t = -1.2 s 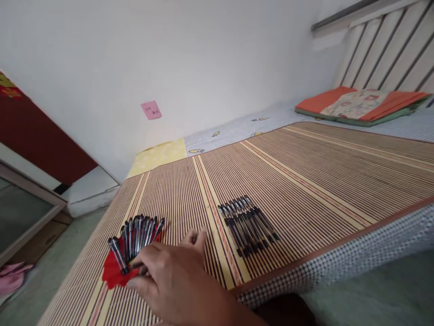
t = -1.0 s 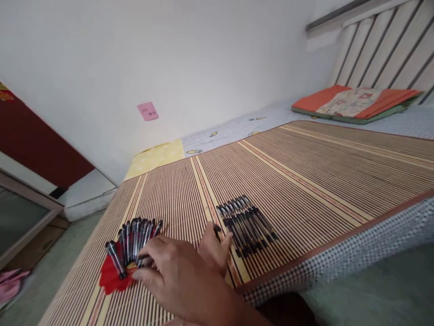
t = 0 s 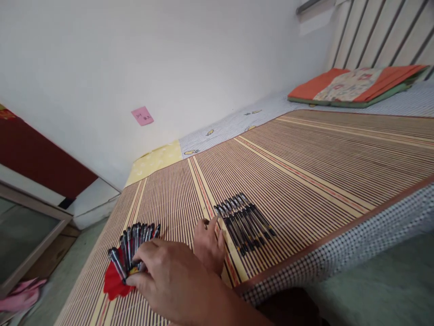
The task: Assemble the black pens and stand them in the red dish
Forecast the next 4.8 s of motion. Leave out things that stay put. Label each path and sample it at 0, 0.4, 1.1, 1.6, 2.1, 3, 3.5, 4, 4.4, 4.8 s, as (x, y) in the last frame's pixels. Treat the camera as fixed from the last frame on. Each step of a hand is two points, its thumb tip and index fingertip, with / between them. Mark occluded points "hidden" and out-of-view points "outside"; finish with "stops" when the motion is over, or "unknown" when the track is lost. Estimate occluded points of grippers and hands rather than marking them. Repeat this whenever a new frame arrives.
pen barrel with black grip: (207, 235) (201, 234) (206, 241) (210, 246) (190, 269) (190, 269) (190, 269) (190, 269) (190, 269) (213, 264)
thin black pen refill: hidden hidden hidden hidden hidden (203, 231) (203, 233) (199, 242) (200, 241) (220, 204)
right hand: (129, 281)/(137, 272) (138, 267)/(141, 257) (169, 244)/(167, 247) (226, 216)/(224, 219) (227, 216)/(223, 219) (208, 219)/(205, 220) (209, 224)/(203, 226) (202, 231)/(202, 232) (197, 228)/(198, 226) (221, 190)/(224, 190)

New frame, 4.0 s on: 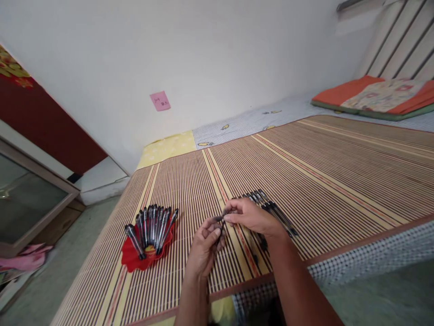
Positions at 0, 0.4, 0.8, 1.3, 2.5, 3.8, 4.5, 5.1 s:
pen barrel with black grip: (250, 250) (250, 250) (252, 248) (238, 231) (228, 226) (212, 226) (200, 232) (209, 230)
thin black pen refill: (221, 228) (223, 227) (247, 194) (249, 194) (245, 195) hidden hidden hidden
clear and black pen cap: hidden hidden hidden hidden hidden hidden (229, 207) (225, 194)
left hand: (222, 229)/(219, 219) (224, 227)/(219, 216) (246, 236)/(242, 237) (239, 239)/(235, 228) (229, 231)/(232, 223) (216, 223)/(214, 217) (213, 221)/(214, 219) (219, 223)/(219, 221)
right hand: (225, 218)/(224, 219) (222, 214)/(220, 213) (250, 180)/(251, 182) (254, 179)/(254, 180) (256, 176)/(256, 176) (234, 208)/(231, 209) (229, 212)/(226, 210) (224, 198)/(224, 194)

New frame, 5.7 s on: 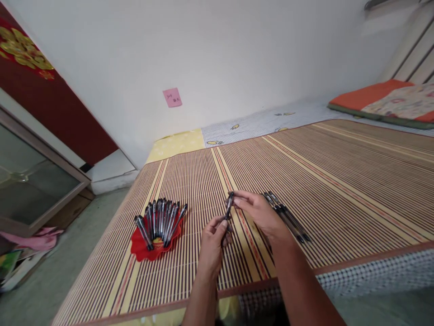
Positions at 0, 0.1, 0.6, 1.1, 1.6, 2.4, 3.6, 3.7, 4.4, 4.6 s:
clear and black pen cap: (231, 200) (231, 199) (232, 201) (236, 200) (240, 196) (240, 201) stops
right hand: (234, 199)/(228, 193) (233, 199)/(228, 191) (234, 198)/(230, 194) (237, 196)/(234, 190) (242, 190)/(241, 184) (229, 203)/(232, 204) stops

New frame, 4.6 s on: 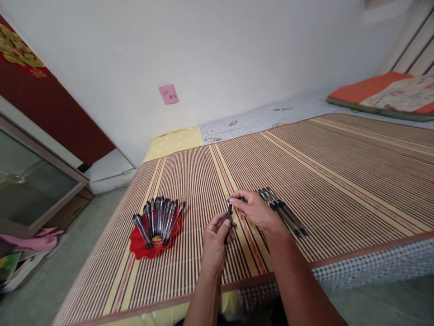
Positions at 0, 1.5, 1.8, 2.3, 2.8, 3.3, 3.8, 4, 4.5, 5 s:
pen barrel with black grip: (228, 224) (215, 215) (227, 220) (229, 219) (221, 220) (159, 221) (143, 231) stops
clear and black pen cap: (239, 199) (222, 207) (237, 189) (232, 198) (222, 204) (155, 203) (137, 222) stops
left hand: (231, 220)/(229, 215) (224, 216)/(219, 216) (229, 217)/(230, 219) (232, 219)/(231, 217) (228, 221)/(221, 214) (164, 217)/(159, 216) (147, 224)/(143, 222) (148, 224)/(144, 223) (197, 209)/(194, 211) (215, 216)/(212, 217)
right hand: (229, 200)/(230, 202) (221, 202)/(221, 200) (238, 184)/(239, 184) (230, 192)/(231, 191) (221, 201)/(223, 202) (232, 195)/(232, 195) (232, 196)/(230, 196) (234, 196)/(232, 196) (274, 173)/(270, 175) (259, 202)/(257, 206)

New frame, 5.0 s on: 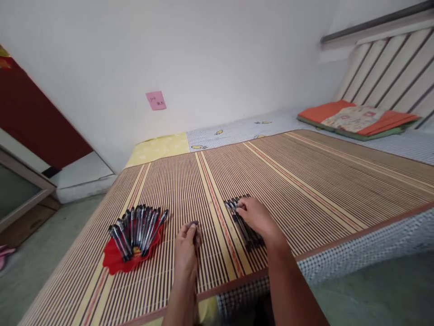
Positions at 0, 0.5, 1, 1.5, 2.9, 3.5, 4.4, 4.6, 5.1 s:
pen barrel with black grip: (243, 228) (243, 228) (240, 229) (231, 241) (197, 239) (198, 238) (197, 235) (201, 235) (202, 235)
thin black pen refill: hidden hidden hidden hidden (239, 233) (233, 232) (207, 216) (212, 218) (213, 220)
left hand: (198, 223)/(195, 225) (185, 221)/(189, 220) (170, 221)/(187, 215) (180, 219)/(190, 219) (194, 221)/(200, 226) (194, 220)/(200, 226) (210, 228)/(207, 229) (215, 230)/(212, 231) (216, 232)/(212, 231)
right hand: (239, 209)/(238, 213) (240, 211)/(238, 215) (241, 223)/(240, 225) (234, 226)/(238, 229) (236, 219)/(235, 223) (236, 222)/(236, 227) (212, 210)/(211, 211) (216, 205)/(213, 204) (213, 208)/(214, 211)

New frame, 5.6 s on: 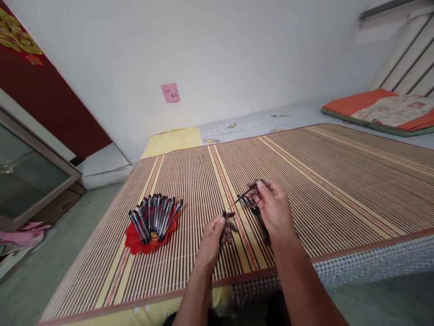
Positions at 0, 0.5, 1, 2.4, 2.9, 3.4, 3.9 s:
thin black pen refill: (244, 195) (243, 196) (235, 205) hidden hidden hidden hidden
right hand: (256, 181)/(257, 183) (254, 182)/(254, 184) (239, 191)/(238, 192) (230, 204)/(222, 201) (229, 205)/(225, 203) (227, 206)/(225, 205) (228, 202)/(227, 205)

